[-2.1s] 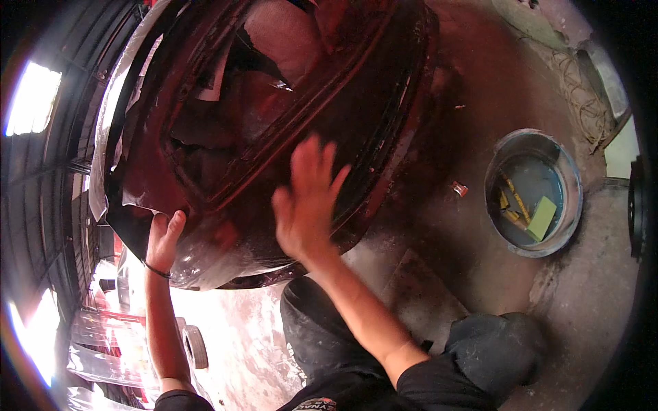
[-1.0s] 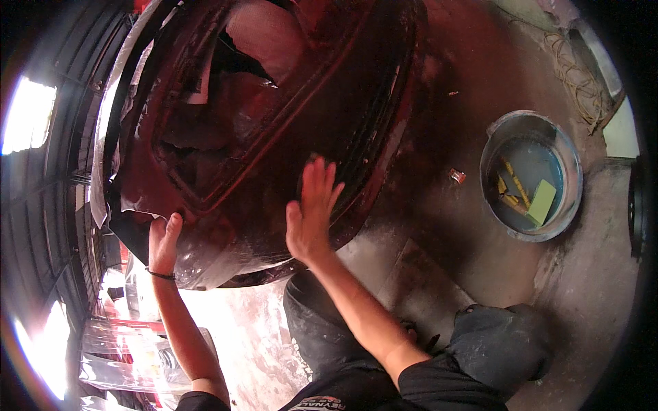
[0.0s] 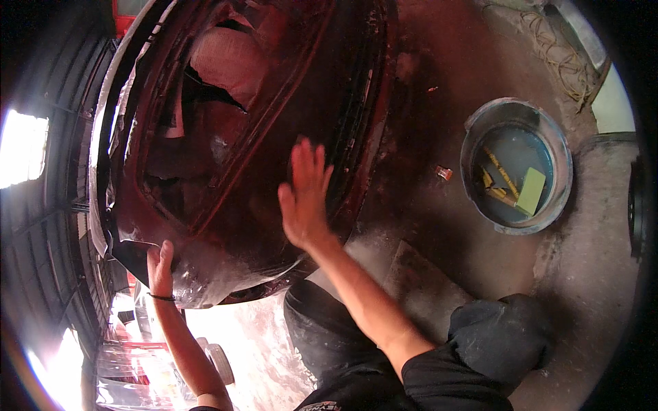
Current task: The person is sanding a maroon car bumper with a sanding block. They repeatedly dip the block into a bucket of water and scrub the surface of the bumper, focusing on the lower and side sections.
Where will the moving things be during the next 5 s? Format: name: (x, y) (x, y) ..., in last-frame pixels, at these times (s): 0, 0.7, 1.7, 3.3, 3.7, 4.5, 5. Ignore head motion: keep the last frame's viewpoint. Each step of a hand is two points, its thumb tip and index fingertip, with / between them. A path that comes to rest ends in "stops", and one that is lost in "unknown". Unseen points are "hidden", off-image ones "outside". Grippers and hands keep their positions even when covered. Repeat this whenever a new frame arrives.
left hand: (166, 243)/(169, 242) (166, 240)/(169, 240) (160, 262)/(158, 253) (166, 219)/(167, 209) (181, 225)/(182, 231) stops
right hand: (279, 185)/(299, 146) (317, 57)/(333, 36) (336, 51)/(344, 30) (250, 228)/(266, 179) (255, 180)/(276, 135) (246, 204)/(252, 162) (274, 152)/(294, 114)

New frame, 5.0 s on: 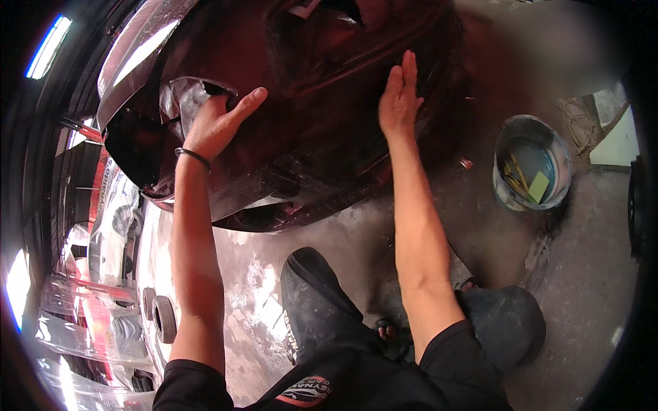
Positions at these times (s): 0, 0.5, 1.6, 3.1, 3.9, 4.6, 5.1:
sanding block with dark sandpaper: hidden hidden (330, 153) hidden (324, 137) hidden hidden
right hand: (387, 72)/(401, 58) (383, 71)/(401, 56) (305, 165)/(335, 135) (372, 107)/(391, 90) (306, 144)/(326, 109) (377, 90)/(389, 71) (373, 77)/(393, 59)

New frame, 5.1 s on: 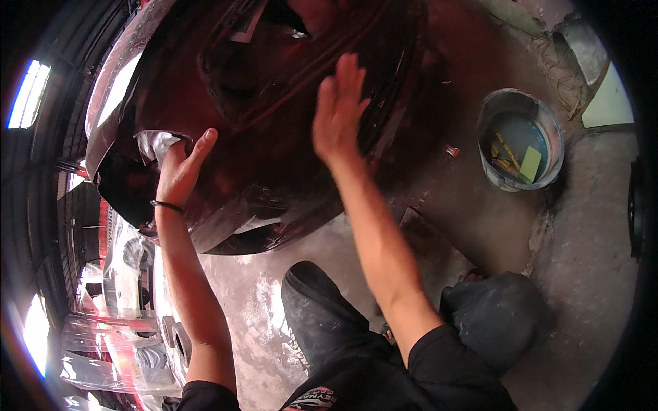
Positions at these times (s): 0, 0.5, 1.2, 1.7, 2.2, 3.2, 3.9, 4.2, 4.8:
sanding block with dark sandpaper: hidden hidden (340, 124) (330, 145) (320, 165) (299, 159) (329, 84) (327, 95) (325, 115)
left hand: (210, 130)/(198, 154) (211, 129)/(203, 148) (201, 140)/(191, 143) (201, 140)/(191, 143) (209, 130)/(201, 137) (215, 128)/(205, 145) (216, 129)/(200, 151) (216, 134)/(202, 155) (213, 130)/(204, 147)
right hand: (325, 83)/(347, 58) (356, 53)/(368, 38) (326, 136)/(345, 106) (332, 135)/(350, 111) (309, 168)/(332, 142) (275, 178)/(301, 142) (300, 96)/(329, 63) (286, 143)/(312, 105) (299, 130)/(325, 98)

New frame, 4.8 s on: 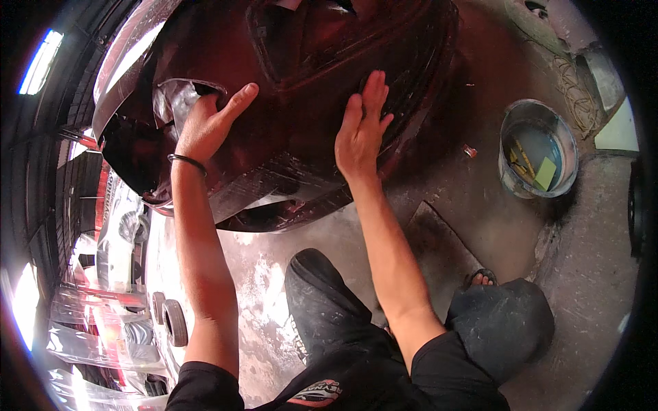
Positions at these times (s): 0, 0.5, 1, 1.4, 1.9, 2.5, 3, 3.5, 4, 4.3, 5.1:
sanding block with dark sandpaper: (369, 94) (325, 149) (319, 152) (341, 144) hidden hidden hidden hidden hidden hidden hidden
left hand: (251, 89)/(233, 109) (255, 89)/(229, 115) (254, 90)/(233, 110) (251, 92)/(227, 114) (252, 91)/(232, 107) (245, 87)/(231, 107) (243, 92)/(229, 106) (242, 97)/(228, 114) (237, 98)/(223, 106) (237, 97)/(224, 103) (220, 109)/(209, 97)
right hand: (342, 103)/(369, 77) (300, 166)/(327, 131) (291, 168)/(322, 132) (322, 147)/(355, 120) (355, 124)/(383, 105) (336, 143)/(364, 120) (360, 103)/(382, 84) (332, 95)/(358, 64) (392, 64)/(408, 51) (386, 83)/(400, 64) (441, 25)/(437, 25)

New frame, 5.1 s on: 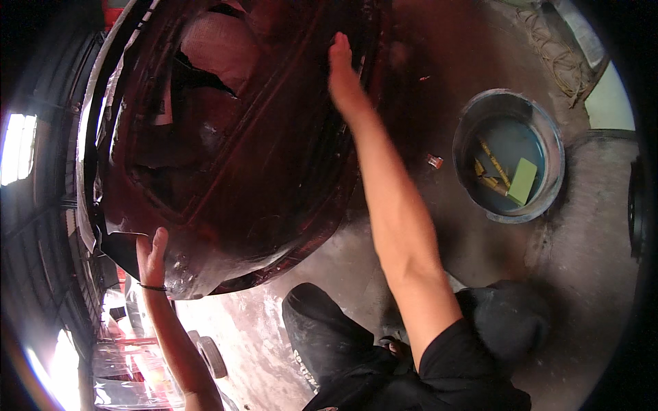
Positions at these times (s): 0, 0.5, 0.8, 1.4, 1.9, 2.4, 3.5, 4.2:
sanding block with dark sandpaper: hidden (507, 126) (508, 152) (506, 200) (435, 99) hidden (339, 42) hidden
left hand: (159, 229)/(152, 211) (167, 223)/(167, 219) (167, 221)/(163, 206) (169, 223)/(170, 225) (171, 220)/(171, 223) (167, 220)/(168, 212) (155, 233)/(150, 218) (156, 235)/(149, 220)
right hand: (335, 46)/(340, 40) (502, 124)/(506, 121) (499, 168)/(505, 168) (503, 197)/(514, 196) (430, 75)/(428, 78) (291, 82)/(316, 58) (327, 47)/(338, 26) (314, 104)/(331, 79)

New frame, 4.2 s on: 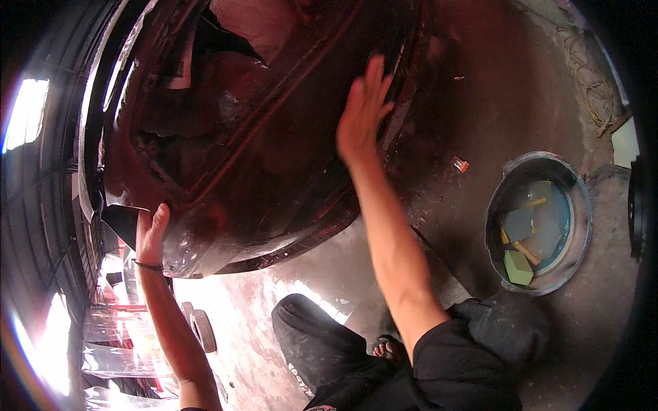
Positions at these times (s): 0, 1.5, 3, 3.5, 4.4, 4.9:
sanding block with dark sandpaper: hidden (344, 68) hidden (213, 243) (558, 219) (214, 234)
left hand: (162, 205)/(156, 188) (150, 213)/(147, 200) (170, 194)/(178, 209) (154, 188)/(182, 203) (152, 244)/(154, 239) (143, 252)/(159, 251)
right hand: (356, 82)/(376, 59) (321, 86)/(348, 50) (233, 211)/(243, 167) (231, 259)/(201, 238) (560, 213)/(560, 215) (244, 240)/(202, 245)

